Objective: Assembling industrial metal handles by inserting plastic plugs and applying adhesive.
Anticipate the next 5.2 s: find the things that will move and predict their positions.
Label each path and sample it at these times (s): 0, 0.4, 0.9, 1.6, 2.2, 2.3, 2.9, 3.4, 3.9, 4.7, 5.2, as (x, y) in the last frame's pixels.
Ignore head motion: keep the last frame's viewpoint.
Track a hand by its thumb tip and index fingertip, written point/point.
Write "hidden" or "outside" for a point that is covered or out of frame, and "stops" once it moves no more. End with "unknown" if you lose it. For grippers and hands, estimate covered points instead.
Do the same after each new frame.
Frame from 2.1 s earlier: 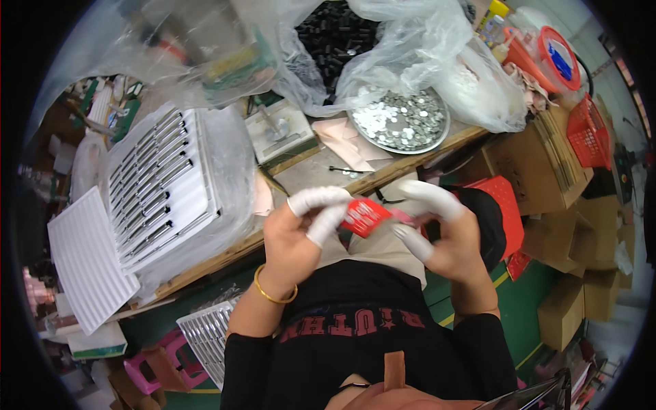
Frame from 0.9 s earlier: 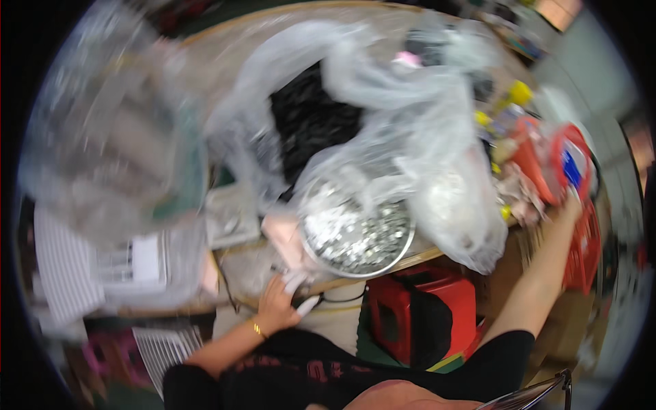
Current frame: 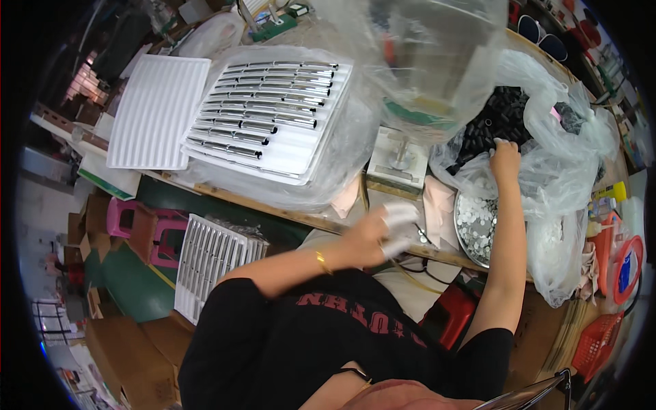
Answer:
black plastic plug: hidden (427, 170) (410, 144) (405, 139) (402, 148) stops
chrome metal tube: (296, 122) (296, 122) (300, 120) (291, 124) (359, 189) (359, 189) (385, 170) (391, 176) (357, 172) (399, 205) (434, 150)
chrome metal tube: hidden hidden hidden (289, 116) (359, 179) (357, 179) (384, 160) (396, 169) (366, 165) (361, 193) (394, 176)
left hand: (405, 240)/(414, 213) (296, 126)/(307, 99) (295, 129)/(299, 109) (291, 121)/(294, 110) (373, 197)/(371, 186) (373, 196)/(371, 185) (374, 170)/(380, 157) (383, 175)/(387, 169) (376, 176)/(373, 173) (385, 197)/(396, 189) (399, 180)/(387, 169)
right hand: (495, 151)/(498, 139) (432, 181)/(439, 167) (425, 166)/(428, 154) (400, 152)/(408, 138) (496, 223)/(497, 220) (495, 223)/(497, 220) (482, 222)/(484, 220) (467, 209)/(471, 207) (411, 159)/(409, 146) (422, 197)/(420, 181) (418, 156)/(427, 147)

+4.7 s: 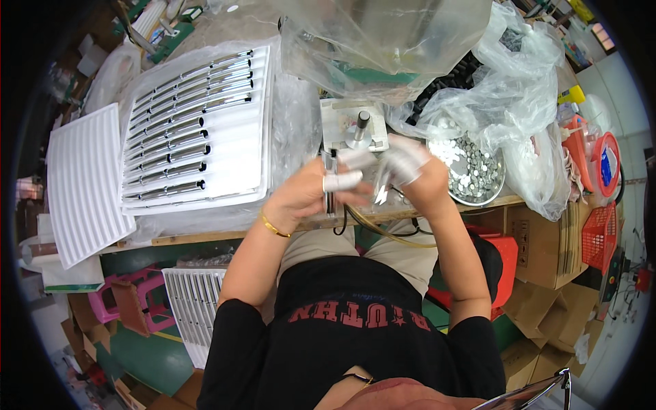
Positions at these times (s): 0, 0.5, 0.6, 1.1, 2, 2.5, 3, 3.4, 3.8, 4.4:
black plastic plug: hidden hidden hidden hidden (409, 124) (383, 124) (364, 120) stops
chrome metal tube: (383, 182) (402, 109) (395, 112) (356, 116) (364, 115) (318, 151) (342, 150) (342, 142) stops
chrome metal tube: (331, 181) (355, 148) (356, 151) (348, 144) (342, 136) (307, 168) (345, 158) (346, 150) stops
left hand: (360, 176)/(365, 162) (362, 150)/(345, 143) (362, 153)/(346, 146) (356, 143)/(340, 137) (374, 129)/(363, 112) (326, 155)/(322, 141) (333, 161)/(336, 151) (338, 153)/(339, 146) stops
right hand: (398, 162)/(393, 147) (380, 120)/(386, 107) (374, 125)/(380, 113) (370, 132)/(376, 117) (400, 133)/(413, 118) (369, 129)/(375, 119) (369, 137)/(368, 123) (462, 181)/(463, 176) (466, 177)/(467, 173) (469, 183)/(467, 176)

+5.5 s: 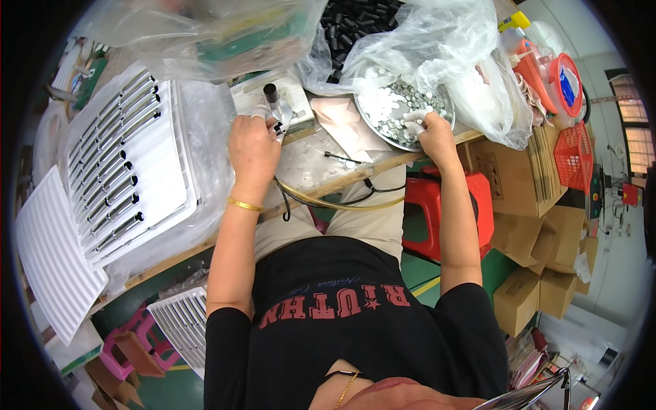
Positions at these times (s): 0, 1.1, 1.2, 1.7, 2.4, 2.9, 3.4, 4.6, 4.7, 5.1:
chrome metal tube: (275, 126) (268, 159) (266, 150) (274, 182) (281, 123) (279, 129) (271, 106) (278, 133) (281, 136) (141, 121)
chrome metal tube: (280, 130) (266, 162) (264, 156) (285, 185) (324, 68) (283, 93) (274, 87) hidden hidden hidden
left hand: (270, 130)/(267, 127) (240, 119)/(264, 126) (226, 120)/(267, 124) (232, 129)/(301, 133) (294, 124)/(270, 126) (286, 130)/(269, 128) (288, 104)/(265, 109) (271, 142)/(267, 134) (276, 145)/(272, 137) (132, 133)/(134, 122)
right hand: (409, 125)/(407, 117) (282, 88)/(284, 80) (290, 87)/(292, 79) (309, 169)/(278, 155) (302, 88)/(304, 72) (287, 115)/(296, 105) (338, 49)/(343, 45) (287, 101)/(286, 82) (289, 101)/(285, 84) (316, 105)/(312, 86)

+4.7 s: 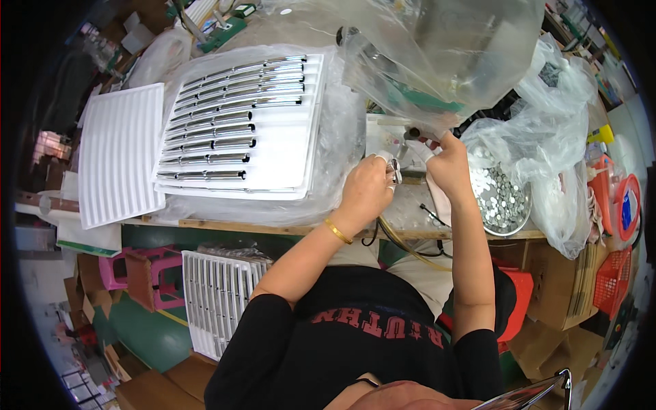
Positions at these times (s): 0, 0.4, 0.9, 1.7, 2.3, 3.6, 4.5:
chrome metal tube: (395, 171) (278, 95) (272, 93) (366, 178) (363, 174) (380, 175) (395, 174)
chrome metal tube: hidden hidden hidden (383, 185) (382, 185) (436, 195) (411, 143)
left hand: (388, 177)/(388, 169) (266, 101)/(272, 93) (266, 96)/(271, 85) (387, 190)/(381, 177) (387, 186)/(382, 172) (404, 189)/(396, 177) (388, 173)/(385, 169)
right hand: (414, 147)/(415, 131) (432, 159)/(433, 142) (491, 205)/(491, 200) (486, 200)/(487, 194) (413, 140)/(412, 130) (431, 173)/(430, 154) (405, 158)/(419, 154)

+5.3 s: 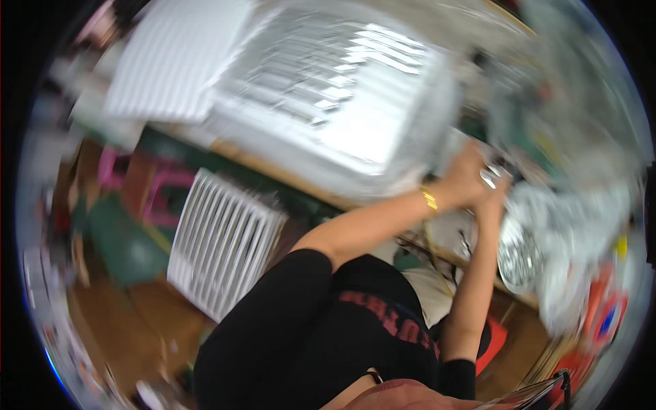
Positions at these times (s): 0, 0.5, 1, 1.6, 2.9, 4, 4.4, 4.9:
chrome metal tube: (491, 175) (265, 195) (185, 253) (187, 267) hidden hidden hidden hidden
bunch of chrome metal tubes: (384, 46) hidden hidden hidden (380, 54) (399, 83) (414, 181) (434, 176)
left hand: (496, 186)/(497, 167) (274, 200)/(264, 187) (183, 258)/(181, 256) (190, 265)/(183, 259) (386, 59)/(397, 46) (433, 111)/(436, 89) (451, 199)/(447, 191) (462, 197)/(466, 175)
right hand: (471, 177)/(487, 159) (495, 177)/(507, 165) (512, 206)/(518, 194) (496, 203)/(501, 189) (537, 208)/(543, 202) (490, 164)/(501, 151) (486, 175)/(493, 162) (514, 255)/(517, 252)

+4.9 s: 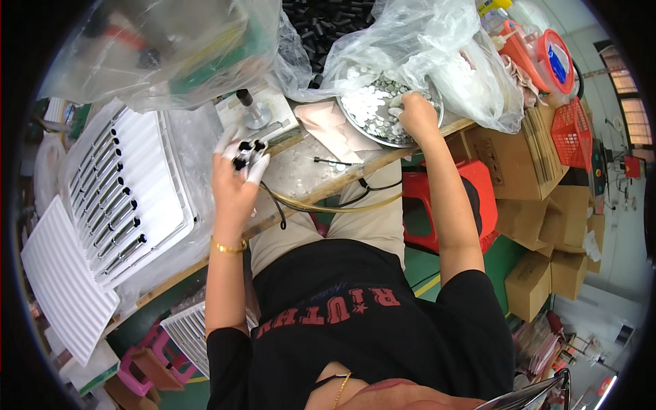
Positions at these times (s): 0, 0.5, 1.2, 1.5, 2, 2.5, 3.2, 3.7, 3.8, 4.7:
bunch of chrome metal tubes: (249, 155) (262, 127) (253, 166) (241, 171) (248, 180) (263, 133) (264, 130) (264, 139) (257, 140) (223, 181)
chrome metal tube: hidden hidden hidden hidden (264, 192) (288, 76) (244, 110) (244, 110) (244, 110) hidden
left hand: (263, 153)/(248, 135) (272, 136)/(250, 142) (273, 167)/(269, 164) (259, 169)/(260, 164) (259, 162)/(267, 153) (259, 138)/(253, 136) (257, 138)/(249, 134) (257, 141)/(250, 139) (261, 140)/(250, 131) (241, 161)/(236, 164)
right hand: (393, 111)/(395, 105) (402, 121)/(399, 114) (262, 99)/(260, 89) (255, 99)/(250, 86) (275, 156)/(261, 142) (273, 99)/(274, 80) (280, 104)/(285, 93) (319, 50)/(323, 44) (311, 56)/(317, 50) (259, 113)/(259, 91)

